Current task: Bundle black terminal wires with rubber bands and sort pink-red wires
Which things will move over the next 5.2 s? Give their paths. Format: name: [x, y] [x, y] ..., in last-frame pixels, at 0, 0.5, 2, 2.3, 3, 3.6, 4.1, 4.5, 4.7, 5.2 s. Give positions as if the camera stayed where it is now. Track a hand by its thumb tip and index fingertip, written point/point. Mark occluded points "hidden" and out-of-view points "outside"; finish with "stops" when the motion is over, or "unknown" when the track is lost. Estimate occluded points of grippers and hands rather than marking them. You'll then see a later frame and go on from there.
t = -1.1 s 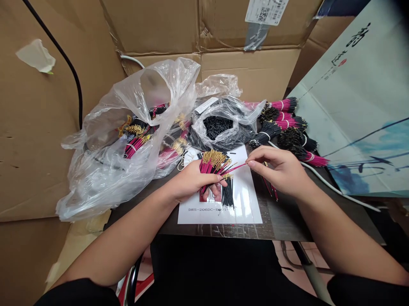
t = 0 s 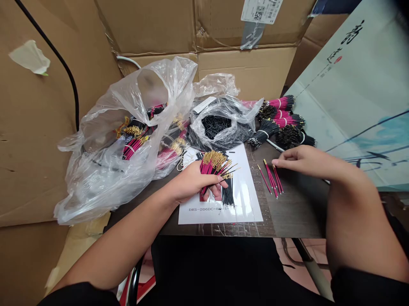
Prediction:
left hand: [226, 179]/[226, 186] [228, 179]/[226, 184] [227, 184]/[229, 191] [230, 180]/[229, 191] [234, 181]/[228, 190] [227, 174]/[227, 179] [231, 178]/[228, 179] [226, 174]/[227, 174] [227, 175]/[226, 175] [233, 182]/[225, 179]
right hand: [271, 164]/[285, 170] [234, 170]/[229, 169] [229, 176]/[226, 170] [229, 175]/[229, 174] [226, 176]/[227, 175] [229, 175]/[230, 176] [233, 175]/[232, 176] [234, 175]/[232, 175] [232, 177]/[235, 177] [234, 173]/[231, 171]

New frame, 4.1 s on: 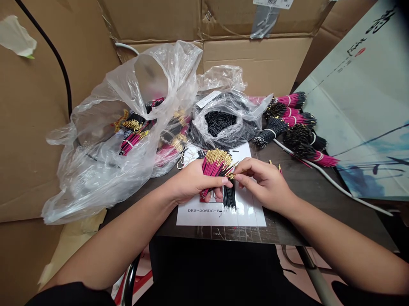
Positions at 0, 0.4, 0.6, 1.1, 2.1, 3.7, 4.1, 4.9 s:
pink terminal wire strands: hidden hidden hidden [227, 177] [237, 174] [306, 197] [292, 176] [292, 176]
left hand: [235, 180]/[231, 180] [230, 176]/[230, 175] [231, 176]/[229, 176] [237, 185]/[227, 180] [231, 181]/[228, 176] [232, 188]/[228, 189] [234, 187]/[228, 183] [235, 178]/[229, 178]
right hand: [236, 176]/[235, 177] [237, 177]/[235, 176] [235, 178]/[239, 179] [238, 175]/[234, 172] [247, 168]/[245, 170] [300, 173]/[317, 174] [284, 167]/[277, 164] [238, 177]/[235, 180]

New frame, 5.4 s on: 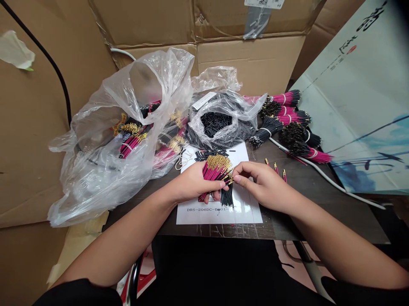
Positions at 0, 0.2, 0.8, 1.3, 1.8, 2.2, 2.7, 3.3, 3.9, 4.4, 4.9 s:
pink terminal wire strands: hidden [229, 180] [234, 173] [235, 172] [233, 176] [233, 176] [236, 175] [234, 177] [306, 194] [297, 188] [288, 181]
left hand: [231, 187]/[227, 181] [230, 185]/[227, 180] [229, 183]/[225, 177] [228, 182]/[224, 182] [229, 184]/[223, 180] [231, 185]/[224, 181] [233, 186]/[224, 183] [234, 185]/[223, 182] [231, 188]/[224, 186] [229, 183]/[225, 183] [228, 179]/[225, 180]
right hand: [233, 176]/[235, 182] [237, 174]/[237, 180] [245, 163]/[246, 171] [251, 160]/[251, 165] [245, 168]/[241, 166] [245, 172]/[244, 176] [248, 168]/[246, 172] [250, 173]/[247, 176] [299, 168]/[311, 177] [248, 168]/[243, 159] [232, 175]/[225, 161]

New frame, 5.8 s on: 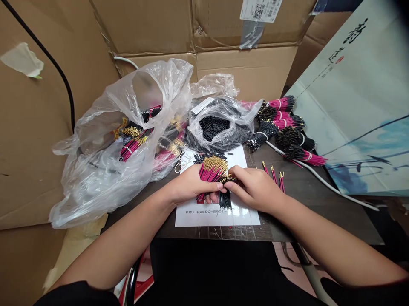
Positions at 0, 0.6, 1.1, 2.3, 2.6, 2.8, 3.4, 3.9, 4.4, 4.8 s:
bunch of pink wires with gold terminals: [211, 173] [210, 171] [209, 170] [207, 169] stops
left hand: [227, 186]/[223, 188] [227, 184]/[223, 188] [224, 180]/[220, 182] [223, 177]/[221, 180] [224, 178]/[221, 181] [223, 176]/[220, 177] [219, 173]/[217, 171] [220, 174]/[217, 171] [223, 176]/[218, 171] [222, 175]/[219, 174]
right hand: [225, 184]/[230, 180] [227, 185]/[231, 187] [225, 185]/[231, 188] [235, 169]/[235, 172] [230, 173]/[229, 175] [229, 171]/[227, 167] [231, 175]/[220, 175] [229, 173]/[222, 176] [225, 176]/[220, 173] [231, 168]/[233, 156]

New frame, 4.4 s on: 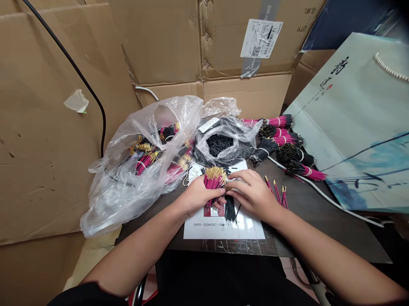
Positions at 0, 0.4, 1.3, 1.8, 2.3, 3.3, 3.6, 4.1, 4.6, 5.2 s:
bunch of pink wires with gold terminals: [214, 182] [212, 182] [209, 192] [207, 194] [200, 203] stops
large clear plastic bag of wire bundles: [142, 160] [142, 160] [142, 160] [134, 171] [140, 166] [162, 161] [155, 165] [159, 162] [153, 155] [157, 156]
long black cable: [94, 94] [94, 94] [94, 94] [94, 94] [121, 85] [114, 62] [140, 94] [136, 98] [136, 98] [131, 102]
left hand: [229, 191]/[224, 186] [228, 190]/[225, 188] [202, 197]/[206, 182] [210, 210]/[209, 180] [156, 196]/[153, 178] [141, 173]/[133, 172] [135, 177]/[132, 180] [136, 180]/[127, 189] [127, 178]/[127, 188] [129, 193]/[126, 187]
right hand: [231, 190]/[227, 187] [237, 183]/[238, 172] [209, 187]/[199, 178] [154, 153]/[143, 155] [115, 117]/[118, 121] [96, 45]/[106, 56] [116, 172]/[109, 167] [155, 164]/[155, 164] [150, 179]/[134, 187] [165, 138]/[164, 140]

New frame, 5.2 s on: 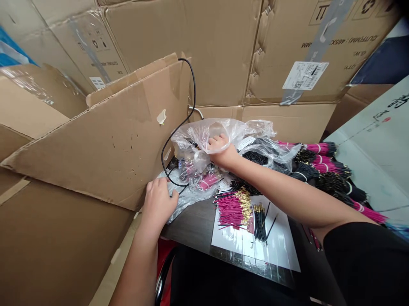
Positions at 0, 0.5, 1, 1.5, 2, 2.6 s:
large clear plastic bag of wire bundles: [198, 162] [195, 162] [195, 158] [200, 155] [208, 146] [207, 150]
long black cable: [189, 117] [196, 119] [187, 118] [179, 122] [179, 126] [174, 129]
left hand: [172, 188]/[170, 183] [178, 170]/[178, 169] [177, 182]/[180, 179] [184, 185]/[184, 183] [186, 186]/[183, 189] [167, 195]/[168, 195]
right hand: [208, 148]/[206, 150] [222, 126]/[208, 121] [189, 181]/[185, 160] [200, 171]/[197, 169] [207, 141]/[208, 141] [202, 177]/[191, 168]

